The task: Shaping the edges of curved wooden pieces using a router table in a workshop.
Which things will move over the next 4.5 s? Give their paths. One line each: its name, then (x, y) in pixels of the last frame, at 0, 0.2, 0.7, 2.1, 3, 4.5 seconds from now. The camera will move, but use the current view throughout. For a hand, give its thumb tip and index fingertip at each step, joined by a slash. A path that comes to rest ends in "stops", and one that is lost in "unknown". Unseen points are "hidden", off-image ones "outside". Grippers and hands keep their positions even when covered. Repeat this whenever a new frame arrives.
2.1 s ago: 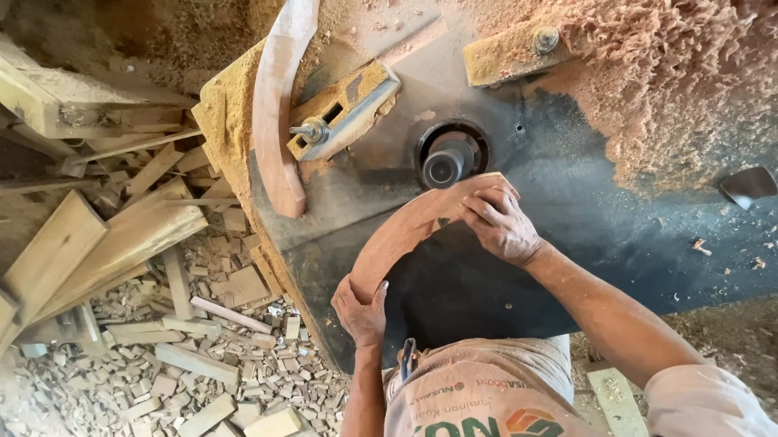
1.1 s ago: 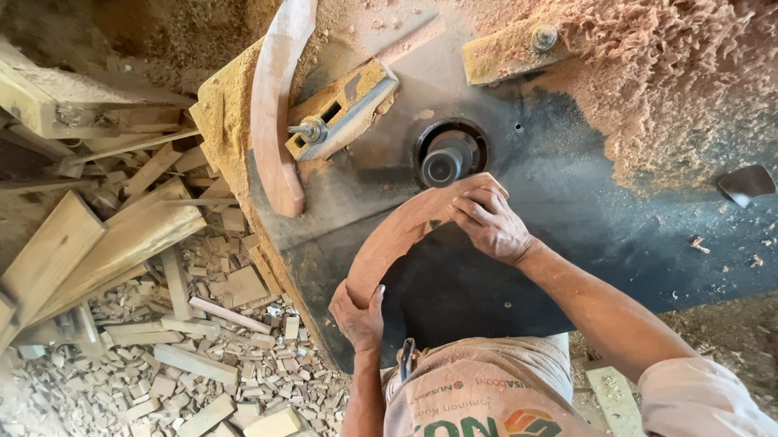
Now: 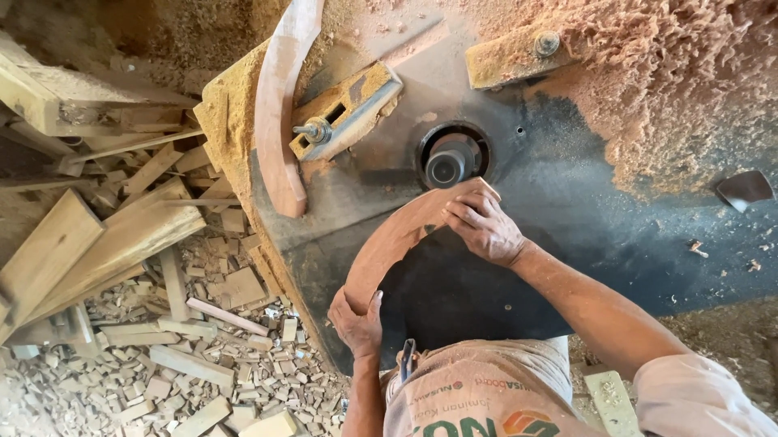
curved reddish wooden piece: (399, 232) (398, 233) (395, 235) (394, 236) (385, 230) (375, 234)
left hand: (379, 294)/(342, 287) (379, 294)/(342, 288) (375, 297)/(340, 292) (379, 272)/(340, 262) (369, 269)/(332, 261) (361, 274)/(325, 267)
right hand: (454, 222)/(444, 215) (452, 223)/(442, 216) (448, 220)/(438, 217) (461, 239)/(460, 230) (445, 228)/(444, 220) (430, 229)/(426, 221)

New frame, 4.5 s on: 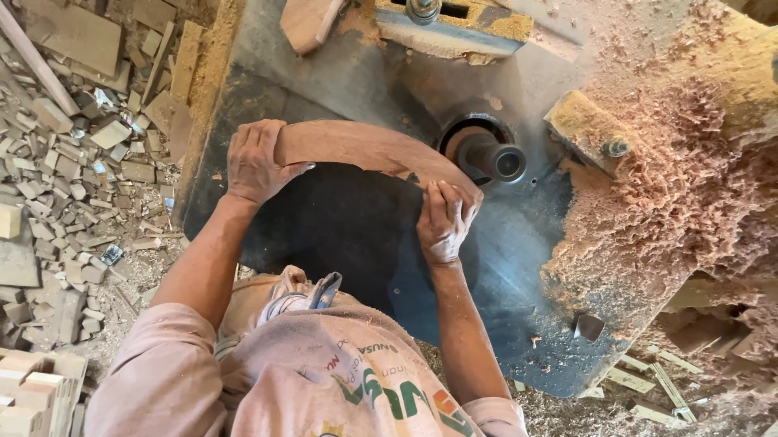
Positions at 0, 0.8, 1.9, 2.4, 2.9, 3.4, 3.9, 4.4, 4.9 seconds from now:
curved reddish wooden piece: (370, 148) (363, 145) (361, 142) (357, 143) (354, 143) (350, 143) (353, 154) (386, 159) (383, 152)
left hand: (312, 166)/(283, 126) (306, 165)/(277, 127) (299, 166)/(269, 129) (296, 168)/(266, 131) (293, 170)/(262, 133) (291, 172)/(258, 138) (294, 179)/(264, 143) (323, 175)/(296, 136) (317, 172)/(290, 133)
right hand: (426, 190)/(430, 183) (423, 186)/(426, 179) (420, 181)/(422, 174) (415, 181)/(418, 174) (414, 179)/(416, 172) (412, 176)/(413, 170) (413, 193)/(414, 185) (440, 202)/(443, 196) (437, 193)/(442, 186)

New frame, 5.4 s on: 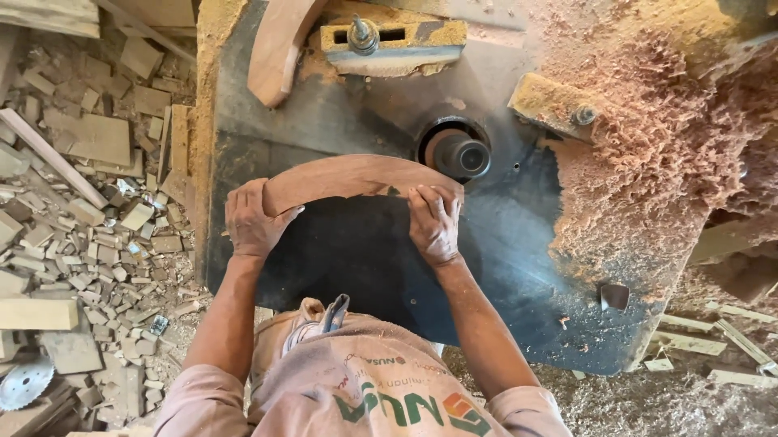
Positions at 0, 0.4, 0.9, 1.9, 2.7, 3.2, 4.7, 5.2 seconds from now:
curved reddish wooden piece: (353, 175) (345, 175) (327, 193) (414, 345) (413, 340) (411, 340) (444, 369) (441, 368)
left hand: (299, 211)/(266, 183) (295, 212)/(259, 188) (272, 237)/(241, 216) (342, 341)/(359, 323) (353, 321)/(371, 320) (354, 333)/(366, 318) (377, 374)/(409, 357) (370, 369)/(410, 360)
right hand: (410, 199)/(410, 189) (404, 197)/(404, 188) (382, 209)/(382, 202) (469, 373)/(482, 369) (480, 364)/(473, 361) (404, 353)/(416, 355) (441, 377)/(463, 376) (390, 375)/(403, 363)

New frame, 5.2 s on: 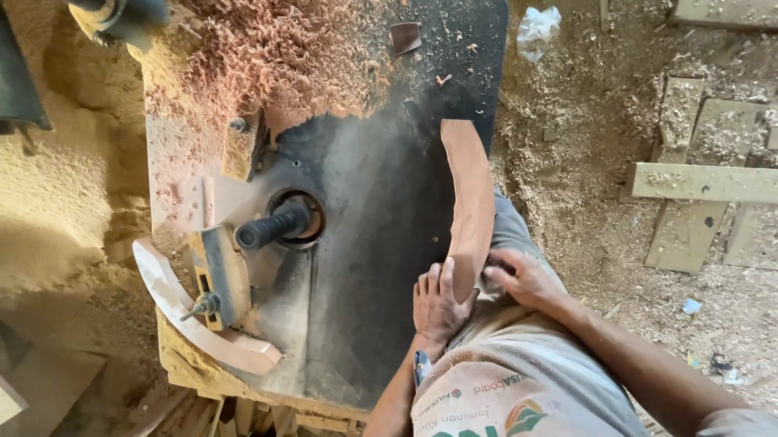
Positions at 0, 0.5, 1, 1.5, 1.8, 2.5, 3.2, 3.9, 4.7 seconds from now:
curved reddish wooden piece: (473, 218) (474, 222) (472, 222) (454, 226) (416, 242) (363, 254) (316, 255) (307, 257) (305, 263)
left hand: (477, 292)/(450, 258) (478, 296)/(450, 261) (475, 296)/(449, 263) (460, 305)/(429, 271) (422, 323)/(398, 293) (391, 320)/(351, 331) (344, 313)/(305, 329) (335, 315)/(299, 331) (331, 319)/(300, 336)
right hand: (484, 271)/(482, 252) (487, 245)/(483, 226) (492, 221)/(482, 220) (472, 232)/(477, 235) (438, 217)/(432, 192) (384, 228)/(372, 213) (337, 221)/(325, 211) (325, 223)/(315, 215) (322, 227)/(310, 220)

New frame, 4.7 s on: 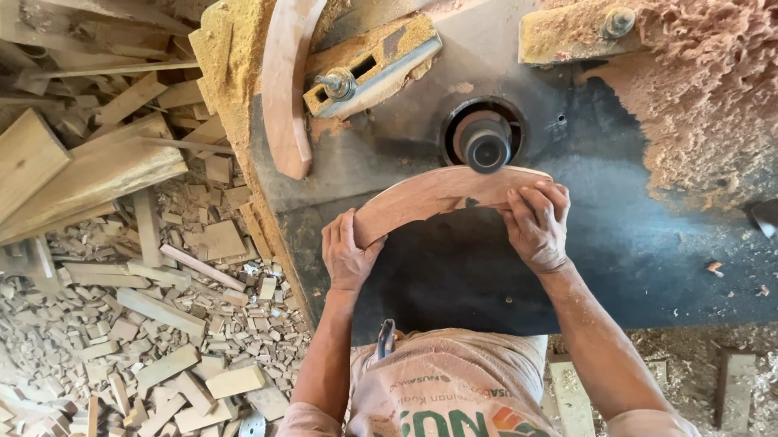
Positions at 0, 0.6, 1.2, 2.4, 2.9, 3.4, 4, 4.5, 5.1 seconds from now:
curved reddish wooden piece: (442, 191) (437, 191) (431, 190) (456, 244) (534, 316) (533, 341) (545, 357) (547, 363) (549, 363)
left hand: (386, 236)/(352, 213) (381, 237)/(347, 214) (378, 238)/(343, 215) (389, 267)/(363, 253) (466, 300)/(473, 295) (473, 334)/(484, 326) (491, 367)/(521, 350) (488, 374)/(525, 357) (491, 377)/(525, 359)
right hand: (501, 205)/(509, 191) (496, 206)/(502, 190) (489, 202)/(495, 189) (505, 257)/(556, 225) (600, 334)/(638, 336) (550, 366)/(561, 363) (512, 363)/(538, 350) (538, 369)/(540, 354) (559, 371)/(555, 364)

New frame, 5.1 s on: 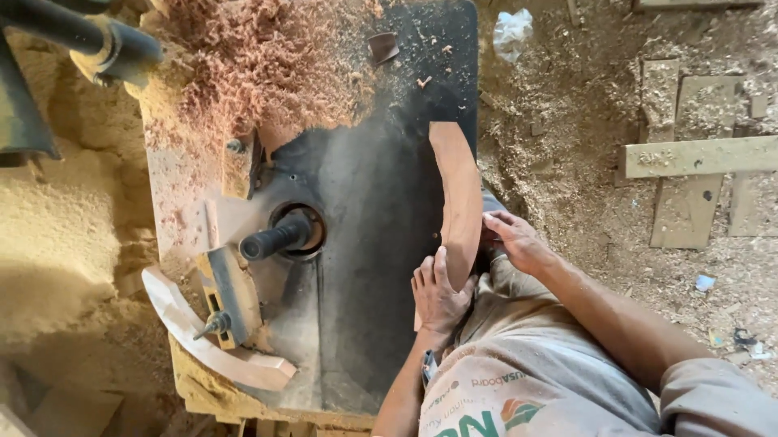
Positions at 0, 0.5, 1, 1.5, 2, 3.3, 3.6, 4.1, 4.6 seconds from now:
curved reddish wooden piece: (461, 226) (405, 225) (354, 220) (328, 222) (315, 223) (312, 230) (311, 232) (315, 236) (315, 240)
left hand: (474, 278)/(441, 248) (417, 285)/(386, 270) (381, 286)/(339, 295) (352, 295)/(322, 302) (335, 295)/(307, 302) (337, 300)/(307, 308) (334, 301)/(306, 311) (342, 303)/(308, 314) (344, 306)/(311, 318)
right hand: (482, 215)/(478, 216) (417, 235)/(418, 216) (378, 183)/(365, 172) (344, 190)/(339, 183) (330, 193)/(326, 186) (324, 198)/(320, 193) (323, 199)/(318, 195) (329, 203)/(319, 199) (330, 209)/(321, 202)

